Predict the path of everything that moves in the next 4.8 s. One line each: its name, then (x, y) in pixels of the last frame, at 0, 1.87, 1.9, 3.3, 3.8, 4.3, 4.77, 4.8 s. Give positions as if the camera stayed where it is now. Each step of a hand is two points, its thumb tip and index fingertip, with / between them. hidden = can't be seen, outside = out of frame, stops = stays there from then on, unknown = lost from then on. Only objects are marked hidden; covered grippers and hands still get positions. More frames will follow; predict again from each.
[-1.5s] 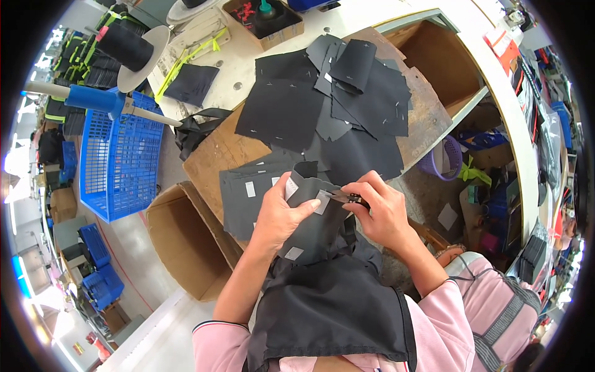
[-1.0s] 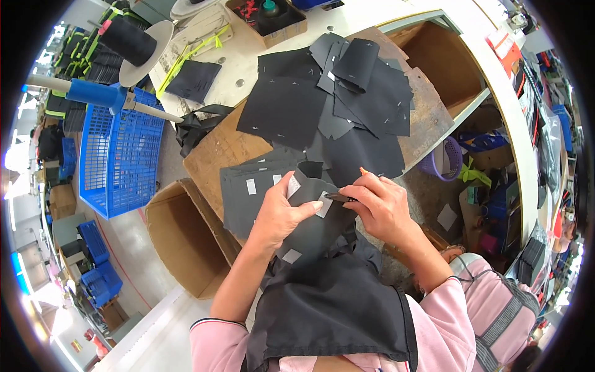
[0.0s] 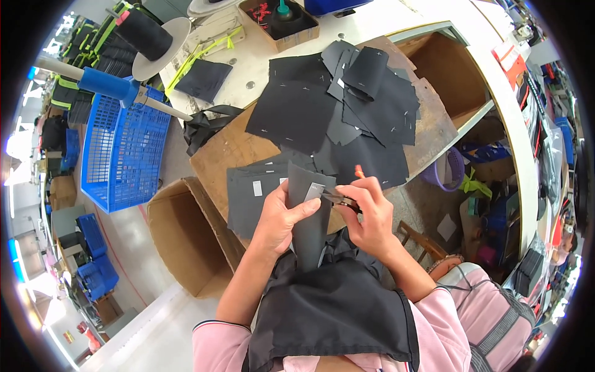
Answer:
thread snips with orange cord: (343, 201) (347, 205) (346, 206) (341, 194) (336, 205) (335, 202) (354, 200) (359, 194)
dark gray fabric panel with Velcro patches: (310, 216) (312, 223) (312, 224) (307, 231) (307, 229) (307, 231) stops
left hand: (317, 200)/(313, 181) (326, 210)/(320, 193) (327, 210)/(320, 193) (321, 211)/(315, 183) (323, 210)/(318, 189) (325, 213)/(320, 193) (320, 218)/(316, 199) (319, 218)/(315, 200)
right hand: (339, 207)/(342, 189) (341, 211)/(346, 194) (342, 211)/(345, 194) (333, 207)/(326, 178) (332, 212)/(333, 194) (336, 209)/(337, 195) (348, 203)/(351, 185) (353, 199)/(356, 180)

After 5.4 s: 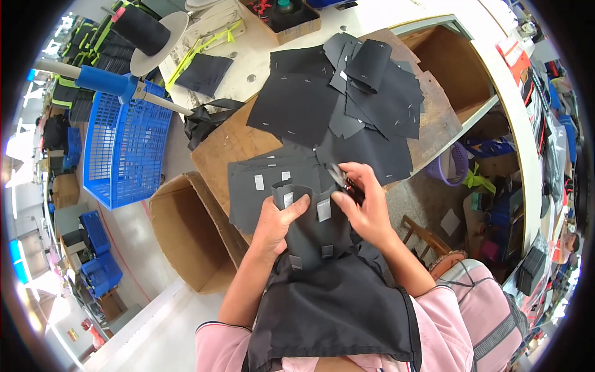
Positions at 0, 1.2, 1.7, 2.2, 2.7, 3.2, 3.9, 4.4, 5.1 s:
thread snips with orange cord: (347, 184) (345, 203) (339, 208) (334, 209) (304, 142) (333, 152) (342, 187) (337, 190) (337, 192)
dark gray fabric panel with Velcro patches: (311, 226) (303, 216) (303, 215) (298, 222) (276, 193) (248, 195) stops
dark gray fabric panel with Velcro patches: (292, 110) (292, 110) (292, 110) (292, 110) (291, 105) (279, 152) (305, 203) (305, 207) (304, 209)
left hand: (308, 197)/(308, 188) (311, 192)/(302, 184) (309, 193)/(301, 182) (300, 195)/(292, 182) (264, 187)/(228, 163) (273, 152)/(248, 117) (305, 174)/(310, 174) (303, 180)/(311, 180) (304, 184)/(312, 185)
right hand: (337, 193)/(345, 170) (341, 210)/(341, 195) (335, 212)/(338, 197) (335, 212)/(336, 201) (306, 147)/(307, 126) (329, 153)/(327, 146) (337, 192)/(342, 172) (332, 191)/(335, 180) (338, 199)/(341, 183)

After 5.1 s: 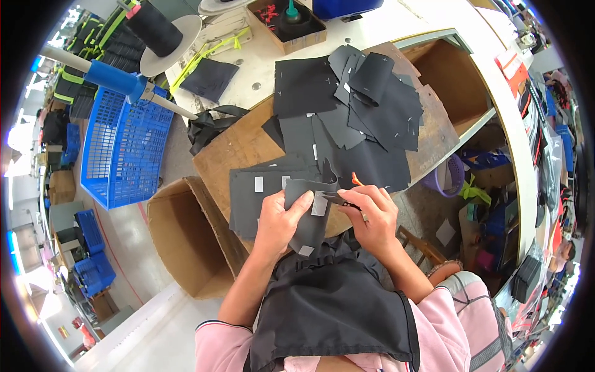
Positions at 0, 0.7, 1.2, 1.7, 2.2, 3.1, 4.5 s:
thread snips with orange cord: (340, 200) (355, 198) (341, 210) (332, 209) (333, 212) (338, 210) (363, 220)
dark gray fabric panel with Velcro patches: (311, 216) (319, 232) (317, 221) (311, 237) (310, 239) (303, 239) (311, 233)
left hand: (309, 192)/(315, 193) (299, 187)/(309, 192) (309, 202)/(310, 198) (313, 215)/(311, 215) (316, 220)/(313, 217) (319, 224)/(316, 216) (317, 207)/(320, 197)
right hand: (341, 207)/(345, 192) (338, 206)/(345, 202) (342, 214)/(346, 199) (343, 215)/(342, 203) (348, 217)/(344, 204) (354, 216)/(346, 202) (349, 218)/(348, 211)

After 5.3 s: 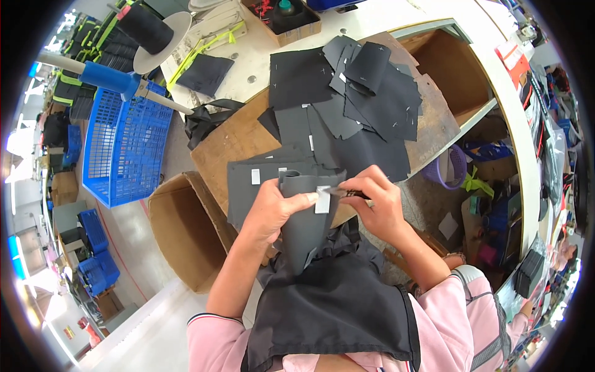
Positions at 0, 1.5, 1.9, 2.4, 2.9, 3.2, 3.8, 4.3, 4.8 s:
thread snips with orange cord: (346, 193) (345, 202) (347, 189) (340, 208) (330, 207) (329, 205) (325, 210) (381, 110) (372, 82)
dark gray fabric panel with Velcro patches: (308, 221) (305, 223) (312, 216) (311, 218) (308, 219) (308, 221) (308, 225) (276, 197) (244, 190)
left hand: (316, 196)/(316, 184) (314, 203)/(311, 191) (302, 192)/(304, 180) (300, 190)/(301, 188) (300, 189)/(301, 191) (304, 190)/(305, 194) (298, 198)/(298, 195) (258, 194)/(226, 172) (285, 167)/(270, 140)
right hand: (347, 203)/(348, 186) (337, 205)/(341, 190) (333, 202)/(331, 191) (335, 210)/(341, 196) (330, 212)/(334, 197) (330, 211)/(331, 196) (328, 212)/(329, 201) (373, 115)/(387, 102) (374, 87)/(379, 80)

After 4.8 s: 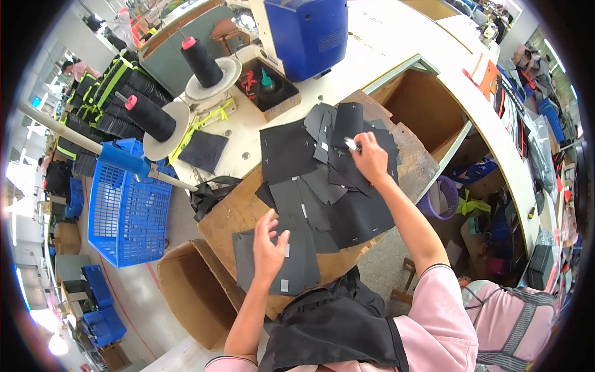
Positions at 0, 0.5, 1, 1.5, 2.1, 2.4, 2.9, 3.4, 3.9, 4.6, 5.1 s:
thread snips with orange cord: (354, 145) (354, 140) (385, 164) (359, 224) (327, 253) (324, 252) (326, 255) (337, 239) (317, 241) (316, 256) (317, 256)
dark gray fabric panel with Velcro patches: (348, 126) (349, 121) (335, 168) (316, 249) (297, 272) (300, 275) (295, 277) (294, 264) (306, 276) (311, 280) (312, 280)
left hand: (287, 234)/(272, 212) (296, 227)/(284, 206) (297, 216)/(275, 194) (285, 233)/(268, 207) (308, 255)/(305, 245) (308, 261)/(305, 250) (306, 263)/(304, 255) (298, 261)/(299, 255) (296, 255)/(295, 248) (302, 264)/(299, 257) (301, 267)/(299, 258)
right hand: (357, 149)/(360, 142) (360, 146)/(361, 132) (366, 164)/(364, 166) (340, 228)/(344, 230) (324, 260)/(327, 239) (325, 256)/(323, 244) (326, 256)/(325, 244) (331, 247)/(327, 226) (309, 249)/(314, 236) (324, 258)/(319, 247) (327, 261)/(320, 250)

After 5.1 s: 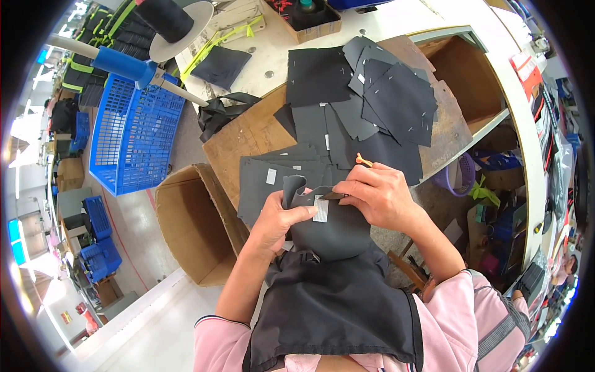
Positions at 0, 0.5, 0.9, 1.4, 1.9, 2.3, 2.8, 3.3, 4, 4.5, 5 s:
thread snips with orange cord: (336, 196) (370, 189) (365, 195) (366, 178) (356, 203) (361, 207) (372, 182) (375, 175) (359, 201) (355, 204) (353, 207)
dark gray fabric panel with Velcro patches: (329, 226) (316, 195) (305, 178) (337, 226) (324, 228) (317, 228) (329, 210) (323, 212) (323, 219) (323, 225) (322, 227)
left hand: (315, 207)/(312, 195) (300, 186)/(292, 174) (273, 170)/(276, 163) (337, 210)/(336, 189) (334, 207)/(336, 193) (329, 207)/(331, 195) (320, 201)/(321, 186) (326, 201)/(317, 191) (316, 201)/(312, 186) (319, 206)/(321, 179) (319, 206)/(320, 179)
right hand: (346, 205)/(341, 190) (357, 201)/(364, 180) (345, 194)/(348, 196) (348, 189)/(347, 187) (357, 207)/(361, 192) (358, 210)/(362, 197) (361, 186)/(349, 176) (353, 173)/(355, 181) (358, 205)/(363, 191) (356, 210)/(362, 197) (356, 210)/(358, 200)

